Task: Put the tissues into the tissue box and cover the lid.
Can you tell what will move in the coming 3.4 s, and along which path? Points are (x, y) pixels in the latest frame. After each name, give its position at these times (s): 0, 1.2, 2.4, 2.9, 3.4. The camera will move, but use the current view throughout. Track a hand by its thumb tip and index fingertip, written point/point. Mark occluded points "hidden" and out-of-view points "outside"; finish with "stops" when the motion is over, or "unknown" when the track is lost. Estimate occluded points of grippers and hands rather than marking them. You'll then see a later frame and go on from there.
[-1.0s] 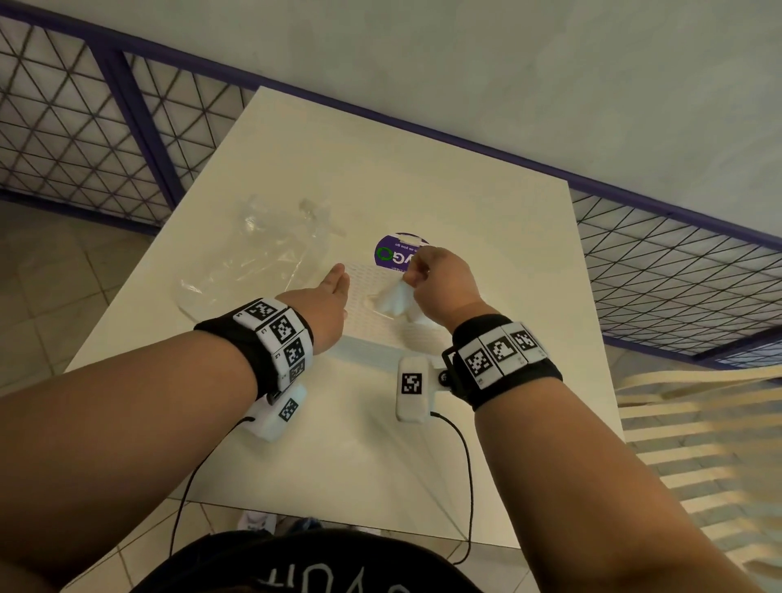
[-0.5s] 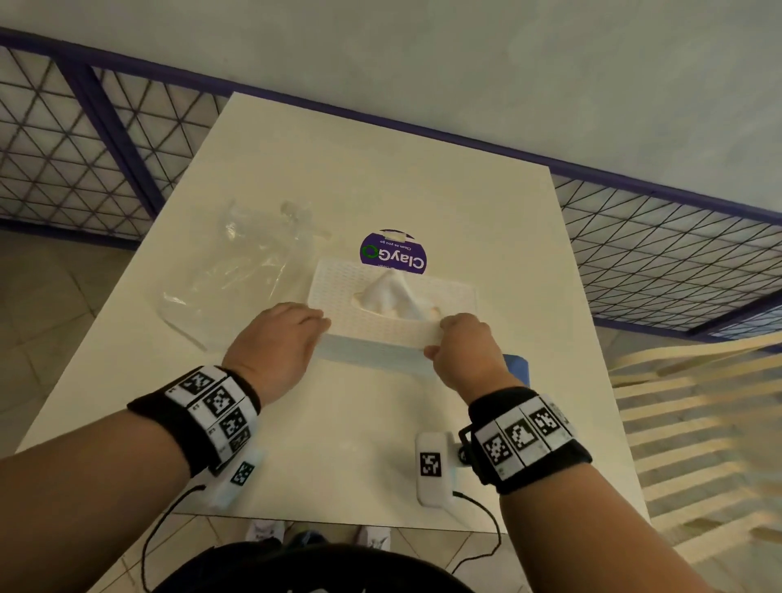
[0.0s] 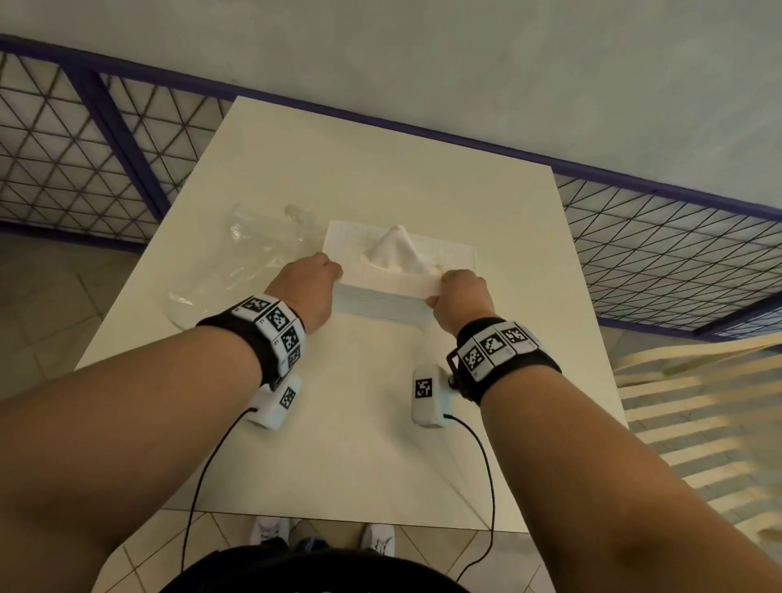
clear plastic wrapper: (244, 260) (256, 328) (390, 380) (389, 359) (385, 351)
left hand: (322, 288)/(339, 271) (230, 341)/(222, 326) (343, 309)/(362, 330) (356, 362)/(362, 335) (357, 369)/(358, 331)
right hand: (431, 295)/(446, 290) (291, 312)/(291, 295) (435, 352)/(436, 348) (422, 377)/(419, 308) (404, 371)/(413, 341)

